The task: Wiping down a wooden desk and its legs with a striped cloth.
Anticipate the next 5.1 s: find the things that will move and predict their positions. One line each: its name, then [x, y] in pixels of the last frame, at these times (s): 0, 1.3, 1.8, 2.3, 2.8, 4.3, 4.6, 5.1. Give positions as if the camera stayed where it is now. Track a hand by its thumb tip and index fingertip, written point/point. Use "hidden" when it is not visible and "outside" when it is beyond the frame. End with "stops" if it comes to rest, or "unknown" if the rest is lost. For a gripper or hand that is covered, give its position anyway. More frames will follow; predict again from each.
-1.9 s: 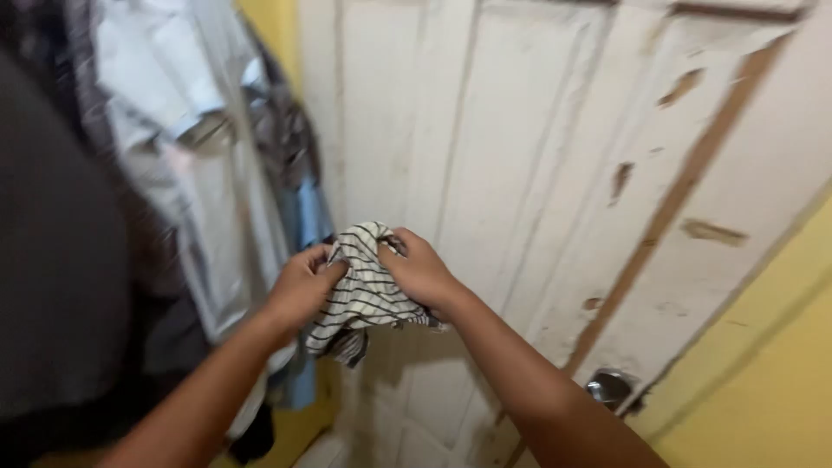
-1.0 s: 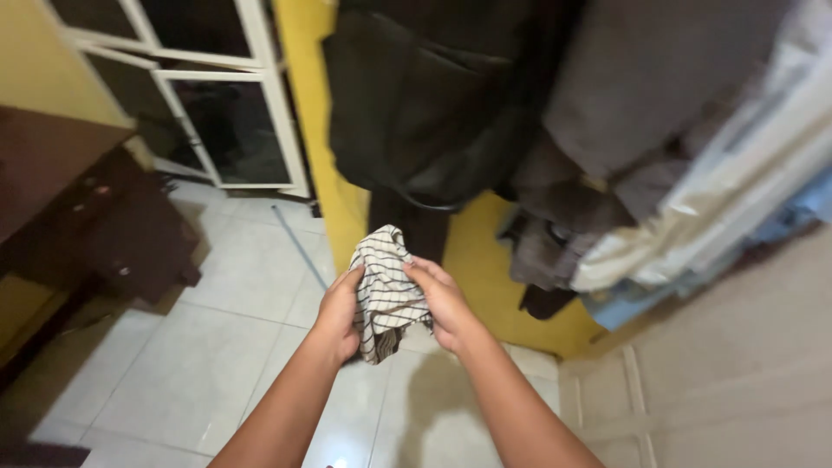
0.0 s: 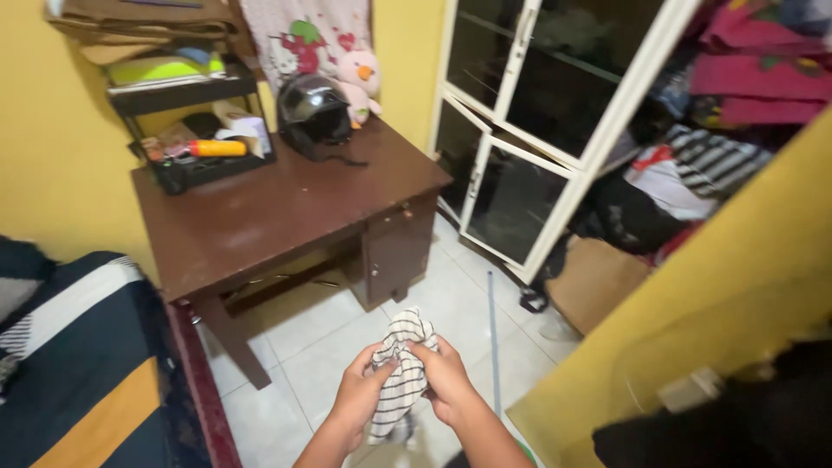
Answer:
black-and-white striped cloth: [400, 368] [212, 245] [173, 217] [235, 222] [273, 208] [283, 185] [285, 188] [291, 184]
left hand: [394, 360]/[396, 345] [196, 238]/[180, 229] [156, 217]/[163, 207] [208, 232]/[203, 229] [256, 219]/[252, 213] [234, 201]/[218, 193] stops
right hand: [410, 344]/[408, 337] [226, 233]/[220, 249] [166, 196]/[171, 193] [244, 216]/[242, 212] [277, 224]/[271, 215] [280, 198]/[279, 187] [283, 200]/[280, 187] [284, 197]/[285, 184]

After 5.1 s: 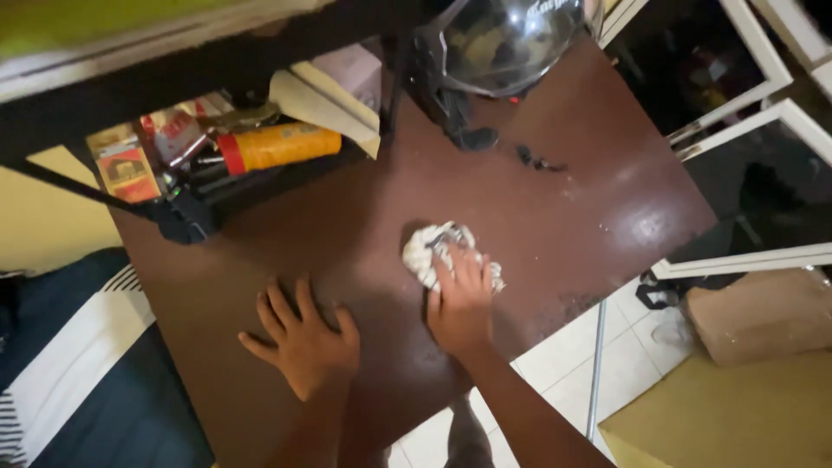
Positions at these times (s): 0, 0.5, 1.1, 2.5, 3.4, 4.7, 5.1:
black-and-white striped cloth: [449, 257] [453, 243] [425, 241] [403, 220] [337, 234] [367, 255] [379, 239]
right hand: [436, 289]/[436, 255] [444, 271]/[441, 236] [428, 277]/[420, 254] [408, 249]/[396, 223] [346, 267]/[328, 240] [334, 283]/[318, 251] [344, 249]/[338, 222]

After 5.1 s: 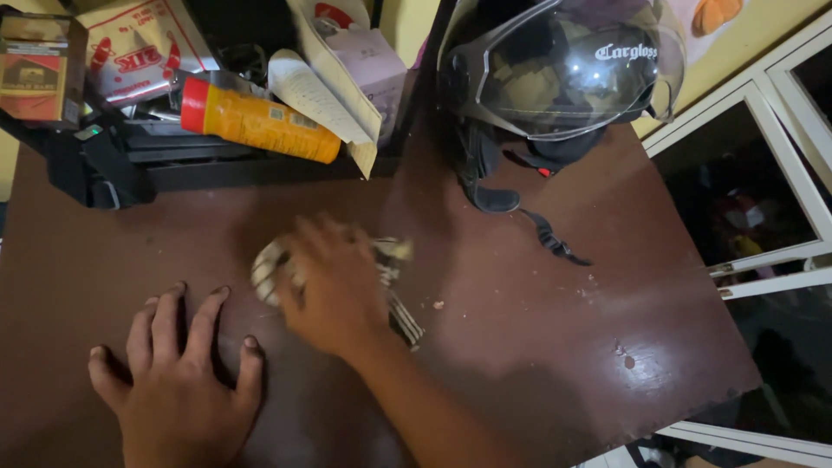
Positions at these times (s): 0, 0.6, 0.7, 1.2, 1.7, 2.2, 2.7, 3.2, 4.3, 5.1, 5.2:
black-and-white striped cloth: [331, 274] [310, 298] [332, 283] [366, 296] [388, 323] [347, 337] [333, 313] [334, 288] [401, 299] [358, 302] [334, 328]
right hand: [279, 272]/[287, 237] [252, 316]/[253, 272] [285, 279]/[297, 240] [322, 286]/[333, 253] [343, 320]/[358, 277] [296, 351]/[299, 305] [285, 319]/[283, 279] [288, 283]/[297, 246] [365, 290]/[376, 254] [312, 297]/[323, 260] [289, 338]/[290, 293]

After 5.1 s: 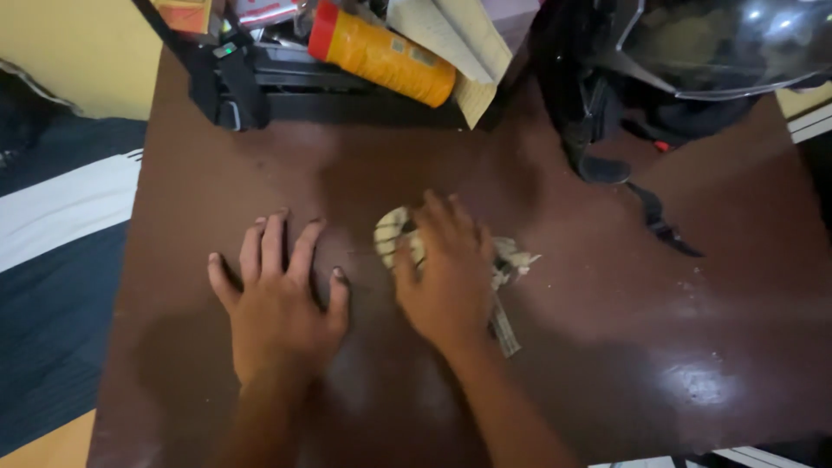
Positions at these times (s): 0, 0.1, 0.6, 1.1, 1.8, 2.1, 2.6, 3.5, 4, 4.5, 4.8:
black-and-white striped cloth: [446, 252] [420, 273] [442, 290] [498, 314] [464, 377] [512, 388] [598, 363] [625, 344] [600, 341] [663, 340] [639, 341]
left hand: [336, 280]/[313, 224] [337, 280]/[315, 223] [338, 277]/[316, 223] [340, 281]/[314, 225] [338, 294]/[333, 249] [375, 324]/[397, 289] [511, 290]/[534, 263] [523, 275]/[531, 228] [525, 282]/[536, 229] [523, 276]/[528, 225] [526, 275]/[530, 229]
right hand: [402, 240]/[416, 205] [377, 275]/[381, 232] [402, 297]/[402, 254] [460, 304]/[473, 262] [432, 357]/[455, 323] [474, 359]/[500, 323] [557, 333]/[589, 300] [582, 324]/[600, 289] [559, 333]/[578, 291] [621, 315]/[649, 285] [594, 318]/[616, 283]

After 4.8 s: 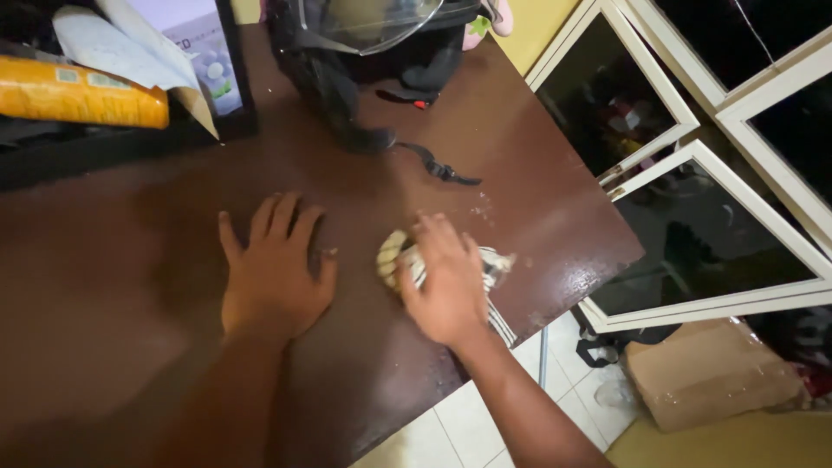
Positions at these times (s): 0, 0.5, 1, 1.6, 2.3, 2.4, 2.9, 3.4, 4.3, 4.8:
black-and-white striped cloth: [439, 269] [440, 268] [422, 284] [432, 300] [415, 323] [436, 313] [486, 274] [504, 247] [527, 244] [512, 187]
left hand: [327, 255]/[315, 212] [323, 255]/[312, 211] [327, 263]/[315, 213] [335, 271]/[343, 229] [340, 272]/[345, 229] [341, 272]/[345, 227] [350, 273]/[354, 225] [434, 229]/[432, 189] [440, 207]/[430, 162] [440, 207]/[432, 166]
right hand: [398, 266]/[405, 229] [394, 254]/[415, 222] [381, 266]/[405, 236] [391, 289]/[411, 255] [378, 313]/[394, 275] [399, 308]/[411, 271] [441, 268]/[449, 233] [469, 243]/[476, 209] [493, 237]/[503, 204] [479, 177]/[488, 144]

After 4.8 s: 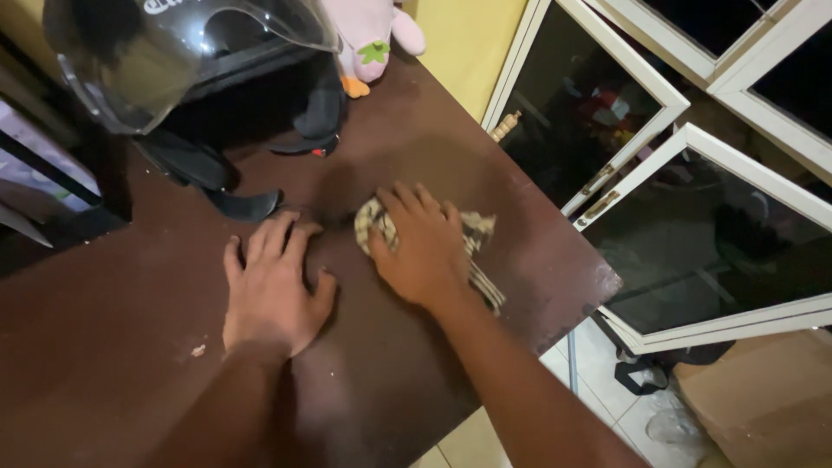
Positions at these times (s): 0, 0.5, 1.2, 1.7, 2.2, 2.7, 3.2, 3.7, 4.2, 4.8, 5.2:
black-and-white striped cloth: [421, 234] [427, 239] [430, 264] [454, 272] [419, 282] [405, 296] [429, 289] [433, 269] [410, 289] [431, 267] [450, 267]
right hand: [375, 230]/[385, 189] [378, 236]/[388, 201] [380, 268]/[386, 228] [405, 264]/[423, 223] [381, 276]/[391, 236] [363, 292]/[367, 248] [386, 291]/[394, 248] [386, 263]/[398, 223] [371, 284]/[382, 243] [377, 269]/[389, 229] [396, 264]/[410, 227]

